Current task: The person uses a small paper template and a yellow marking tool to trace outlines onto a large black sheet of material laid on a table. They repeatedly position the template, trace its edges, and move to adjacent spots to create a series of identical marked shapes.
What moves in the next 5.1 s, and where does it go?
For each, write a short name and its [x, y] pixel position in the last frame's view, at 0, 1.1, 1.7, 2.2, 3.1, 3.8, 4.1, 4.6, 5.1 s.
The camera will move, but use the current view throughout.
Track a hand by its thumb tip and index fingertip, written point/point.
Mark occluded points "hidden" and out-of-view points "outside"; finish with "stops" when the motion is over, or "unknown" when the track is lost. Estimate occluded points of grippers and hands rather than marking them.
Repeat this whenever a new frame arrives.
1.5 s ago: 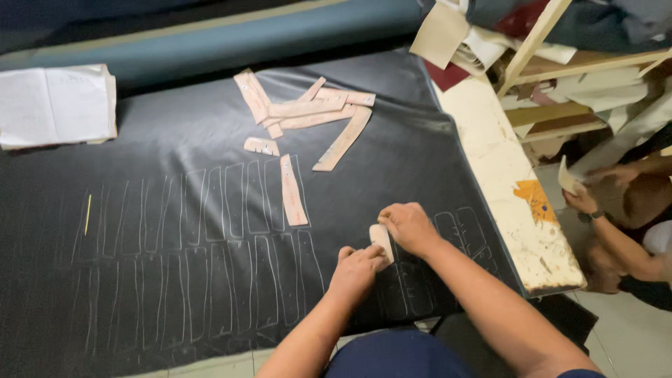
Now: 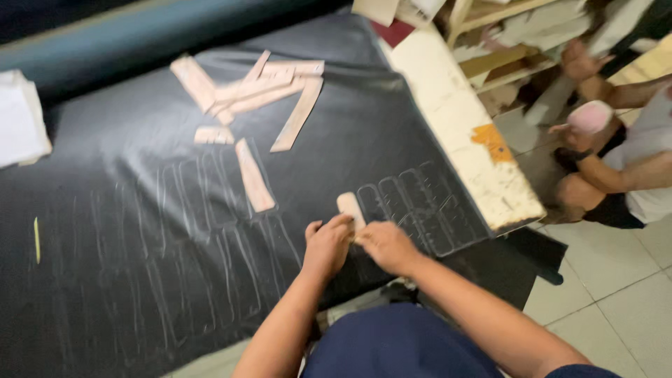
small notched paper template: [352, 214] [369, 207] [381, 203] [358, 218] [332, 230] [330, 222] stops
left hand: [347, 237]/[353, 234] [283, 276]/[272, 258] [275, 281]/[274, 264] [262, 279]/[266, 268] [339, 256]/[338, 230] [324, 239]/[322, 219] stops
right hand: [358, 239]/[359, 238] [367, 228]/[388, 201] [371, 221]/[388, 200] [392, 227]/[398, 213] [370, 242]/[374, 223] [359, 233]/[354, 225] [358, 243]/[350, 230] stops

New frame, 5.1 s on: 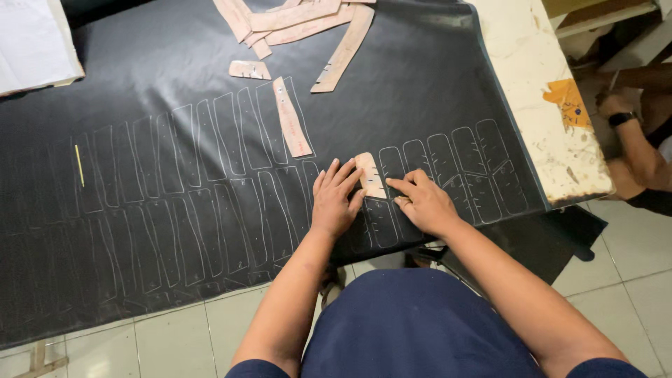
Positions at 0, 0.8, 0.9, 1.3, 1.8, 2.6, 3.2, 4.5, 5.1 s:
small notched paper template: [371, 175] [371, 175] [371, 176] [372, 176] [388, 166] stops
left hand: [363, 193]/[360, 169] [364, 192]/[362, 170] [364, 192]/[362, 169] [363, 192]/[359, 165] [317, 282]/[326, 262] outside/[166, 368] [136, 306]/[140, 301] [184, 366]/[199, 352] outside
right hand: [397, 202]/[389, 183] [395, 206]/[384, 187] [394, 206]/[384, 187] [395, 206]/[387, 183] [434, 256]/[433, 254] [200, 324]/[195, 303] [132, 243]/[150, 246] [91, 269]/[101, 273] outside

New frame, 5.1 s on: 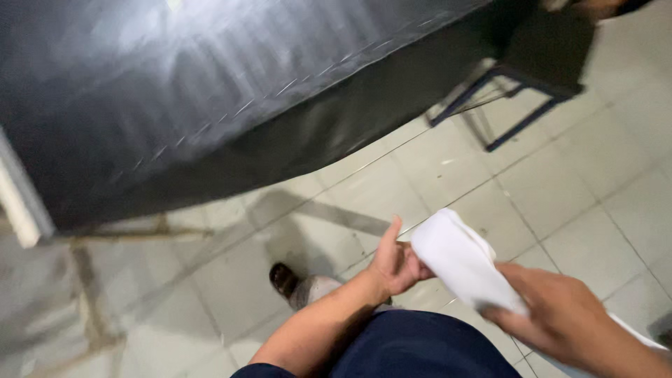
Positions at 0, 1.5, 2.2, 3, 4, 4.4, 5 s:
roll of white and beige material: [467, 262] outside outside stops
left hand: [396, 214]/[446, 229] outside [434, 6]/outside [403, 33]/[394, 11] [423, 14]/outside [441, 0]/outside outside
right hand: [497, 318]/[496, 275] outside outside outside outside outside outside

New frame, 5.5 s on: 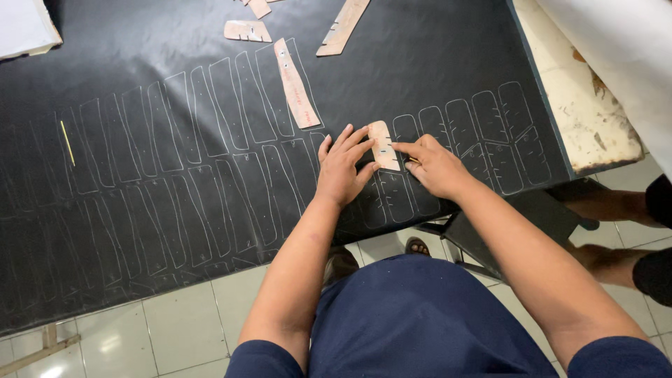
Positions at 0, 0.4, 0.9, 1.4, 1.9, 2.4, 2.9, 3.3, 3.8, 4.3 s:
thin yellow marking tool: hidden hidden hidden hidden hidden hidden [406, 162] [406, 137] [374, 158] [372, 154]
left hand: [377, 165]/[374, 141] [377, 166]/[374, 141] [377, 166]/[374, 143] [376, 168]/[373, 144] [376, 169]/[373, 143] [361, 163]/[370, 145] [385, 188]/[387, 160] [391, 191]/[389, 164] [399, 191]/[384, 160] [398, 190]/[390, 166]
right hand: [408, 167]/[394, 146] [411, 167]/[399, 143] [409, 168]/[400, 143] [408, 167]/[394, 147] [402, 173]/[394, 148] [400, 173]/[391, 147] [401, 172]/[392, 147] [409, 138]/[401, 135] [371, 155]/[375, 155] [370, 156]/[372, 155]

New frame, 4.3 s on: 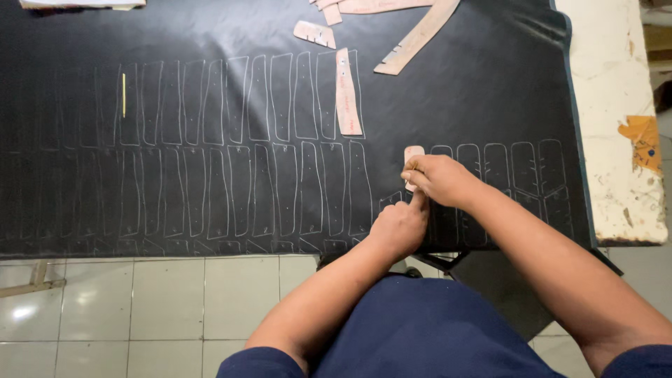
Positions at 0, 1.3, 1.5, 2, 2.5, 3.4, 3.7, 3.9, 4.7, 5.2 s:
small notched paper template: [414, 168] [416, 168] [415, 168] [416, 169] [416, 171] [416, 171] [417, 169] [417, 171] [417, 170] [390, 173]
thin yellow marking tool: [407, 174] [414, 144] [418, 143] [436, 160] [436, 172] [444, 201] [419, 189] [434, 184] [449, 173] [415, 182]
left hand: [423, 214]/[421, 190] [413, 212]/[424, 190] [413, 213]/[423, 190] [410, 212]/[424, 190] [404, 198]/[419, 186] [404, 188]/[413, 188] [406, 185]/[412, 179] [405, 187]/[410, 172] [399, 192]/[414, 175] [381, 195]/[377, 170]
right hand: [406, 176]/[407, 175] [413, 146]/[413, 145] [418, 145]/[418, 143] [430, 162]/[430, 158] [432, 173]/[432, 169] [438, 201]/[437, 197] [420, 195]/[419, 190] [433, 185]/[432, 182] [444, 174]/[435, 171] [413, 190]/[406, 174]

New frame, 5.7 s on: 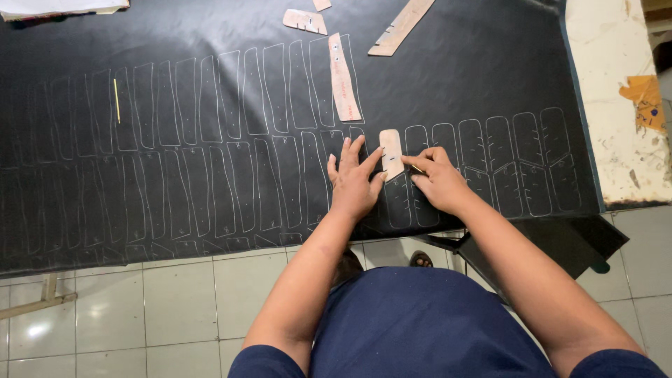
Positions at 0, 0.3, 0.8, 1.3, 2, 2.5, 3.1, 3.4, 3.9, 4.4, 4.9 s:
thin yellow marking tool: [417, 168] [416, 168] [415, 169] [415, 172] [386, 175] [385, 159] [389, 137] [384, 136] [403, 128] [418, 171] [398, 179]
left hand: [384, 177]/[381, 150] [384, 177]/[381, 151] [384, 178]/[381, 152] [384, 177]/[383, 155] [409, 200]/[400, 185] [409, 194]/[390, 164] [403, 195]/[401, 179] [392, 184]/[401, 173] [388, 177]/[397, 172] [384, 176]/[394, 171] [387, 177]/[381, 160]
right hand: [415, 179]/[404, 159] [414, 181]/[405, 160] [413, 184]/[404, 160] [412, 187]/[405, 161] [383, 171]/[385, 169] [385, 160]/[386, 161] [388, 140]/[390, 138] [383, 135]/[384, 134] [399, 127]/[402, 125] [417, 174]/[417, 170] [401, 182]/[399, 180]

